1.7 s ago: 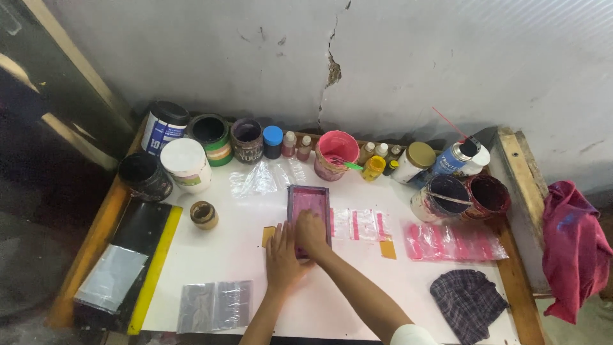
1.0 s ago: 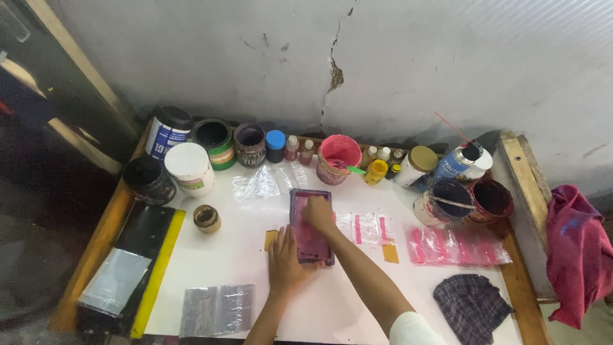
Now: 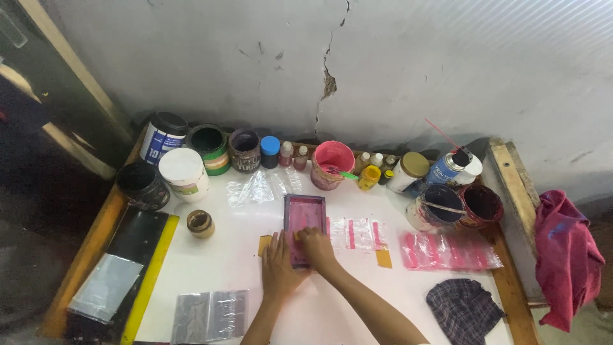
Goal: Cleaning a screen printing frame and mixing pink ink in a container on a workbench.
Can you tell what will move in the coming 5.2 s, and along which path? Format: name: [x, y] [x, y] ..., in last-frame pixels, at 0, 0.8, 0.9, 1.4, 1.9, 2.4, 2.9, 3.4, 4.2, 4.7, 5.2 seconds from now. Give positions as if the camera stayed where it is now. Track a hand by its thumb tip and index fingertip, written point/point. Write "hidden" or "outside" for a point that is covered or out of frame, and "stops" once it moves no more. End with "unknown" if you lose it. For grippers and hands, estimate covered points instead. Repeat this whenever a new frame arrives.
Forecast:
small yellow squeegee: hidden [293, 214] [293, 220] [299, 252] [304, 209] [304, 238] [303, 245] [303, 244] [304, 222] [300, 253] hidden
left hand: [313, 268]/[287, 232] [318, 268]/[287, 231] [317, 269]/[286, 231] [313, 266]/[287, 233] [316, 268]/[286, 233] [313, 268]/[287, 233] [292, 236]/[286, 220] [287, 220]/[289, 203] stops
right hand: [301, 237]/[303, 241] [298, 220]/[294, 215] [301, 231]/[293, 222] [299, 258]/[295, 254] [303, 206]/[301, 212] [304, 243]/[302, 238] [310, 252]/[306, 252] [309, 254]/[304, 253] [309, 228]/[302, 223] [312, 260]/[304, 261] [306, 228]/[309, 228]

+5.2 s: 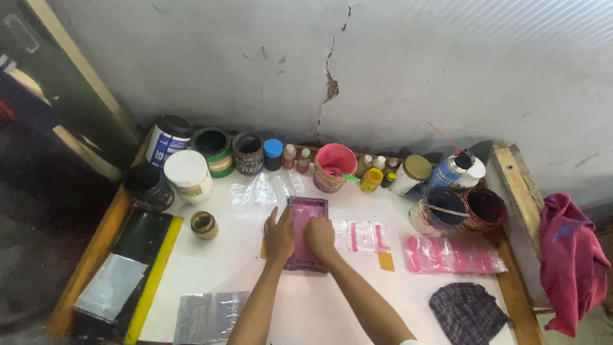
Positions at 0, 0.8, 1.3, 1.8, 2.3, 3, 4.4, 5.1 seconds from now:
small yellow squeegee: hidden hidden [301, 230] [302, 219] [303, 209] [299, 254] [313, 224] [308, 224]
right hand: [308, 230]/[311, 230] [299, 203]/[306, 207] [304, 234]/[302, 231] [305, 244]/[304, 242] [305, 211]/[299, 209] [301, 258]/[309, 262] [307, 225]/[312, 233] [310, 211]/[313, 216]

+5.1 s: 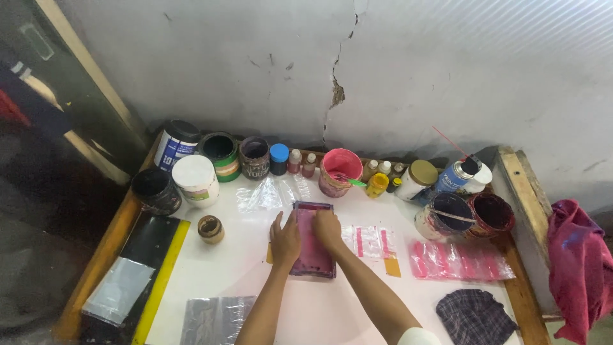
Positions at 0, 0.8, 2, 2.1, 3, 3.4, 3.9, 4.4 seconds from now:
small yellow squeegee: [313, 231] [308, 231] [314, 232] [313, 240] [306, 217] [304, 248] [313, 220] [313, 239]
right hand: [316, 217]/[319, 222] [315, 236]/[307, 231] [319, 237]/[311, 231] [320, 245]/[310, 239] [311, 222]/[302, 217] [307, 253]/[299, 248] [321, 221]/[310, 220] [317, 244]/[310, 239]

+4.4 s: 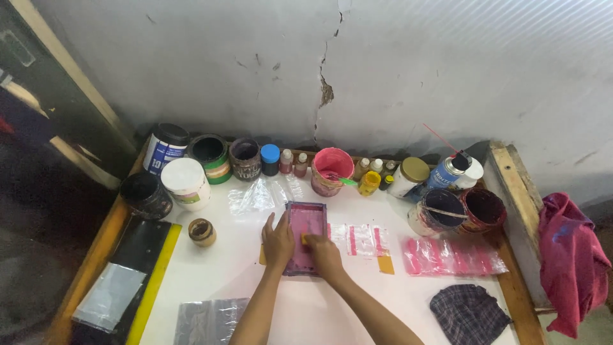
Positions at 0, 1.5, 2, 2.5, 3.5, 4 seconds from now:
small yellow squeegee: [306, 240] [301, 211] [300, 236] [300, 264] [307, 268] [303, 269]
left hand: [287, 228]/[287, 213] [286, 228]/[286, 213] [287, 228]/[287, 213] [288, 227]/[288, 211] [292, 243]/[286, 234] [288, 240]/[286, 232]
right hand: [310, 244]/[303, 239] [300, 211]/[301, 213] [306, 240]/[298, 235] [305, 268]/[304, 271] [379, 263]/[387, 251] [378, 262]/[388, 251]

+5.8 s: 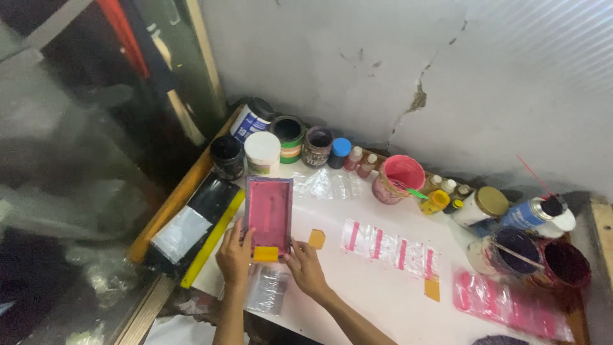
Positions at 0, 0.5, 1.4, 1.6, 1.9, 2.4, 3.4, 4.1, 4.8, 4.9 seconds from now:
clear plastic strip with pink stripes: [390, 249] [390, 249] [387, 249] [390, 245] [417, 253] [498, 302] [510, 303] [516, 308] stops
dark plaid cloth: [498, 340] [498, 340] [498, 340] [498, 340] [498, 340] [498, 340] [498, 340] [498, 340] [424, 341] [412, 320]
left hand: [254, 231]/[240, 220] [342, 235]/[340, 225] [347, 225]/[346, 226] [350, 222]/[349, 224] [377, 226]/[373, 214] [443, 266]/[442, 249] [474, 279]/[472, 261] [445, 271]/[441, 256] [351, 279]/[352, 273] [352, 286]/[353, 279]
right hand: [284, 256]/[289, 236] [405, 261]/[410, 253] [436, 263]/[436, 263] [442, 263]/[441, 262] [472, 275]/[473, 274] [564, 328]/[561, 309] [563, 315]/[558, 299] [564, 317]/[565, 308] [413, 318]/[438, 312] [401, 296]/[425, 289]

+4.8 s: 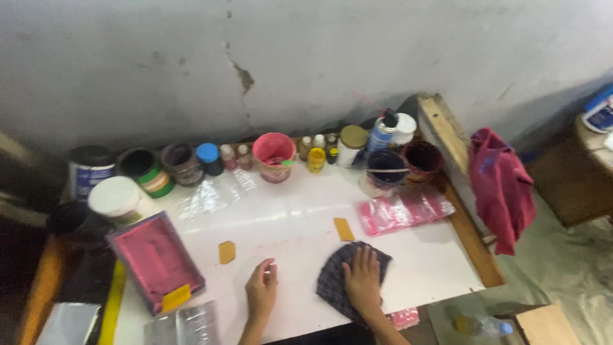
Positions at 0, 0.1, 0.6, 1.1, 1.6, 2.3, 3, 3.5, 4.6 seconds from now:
dark plaid cloth: [352, 280] [334, 270] [269, 268] [281, 265] [244, 240] [318, 244] [320, 219] [322, 248] [314, 223]
left hand: [274, 268]/[274, 262] [277, 273]/[276, 267] [258, 274]/[252, 266] [258, 274]/[253, 265] [256, 272]/[251, 263] [257, 272]/[255, 265] stops
right hand: [344, 265]/[361, 247] [326, 254]/[342, 235] [253, 268]/[254, 244] [271, 256]/[283, 231] [232, 241]/[229, 218] [308, 230]/[327, 210] [321, 204]/[337, 190] [320, 237]/[339, 218] [308, 209]/[325, 192]

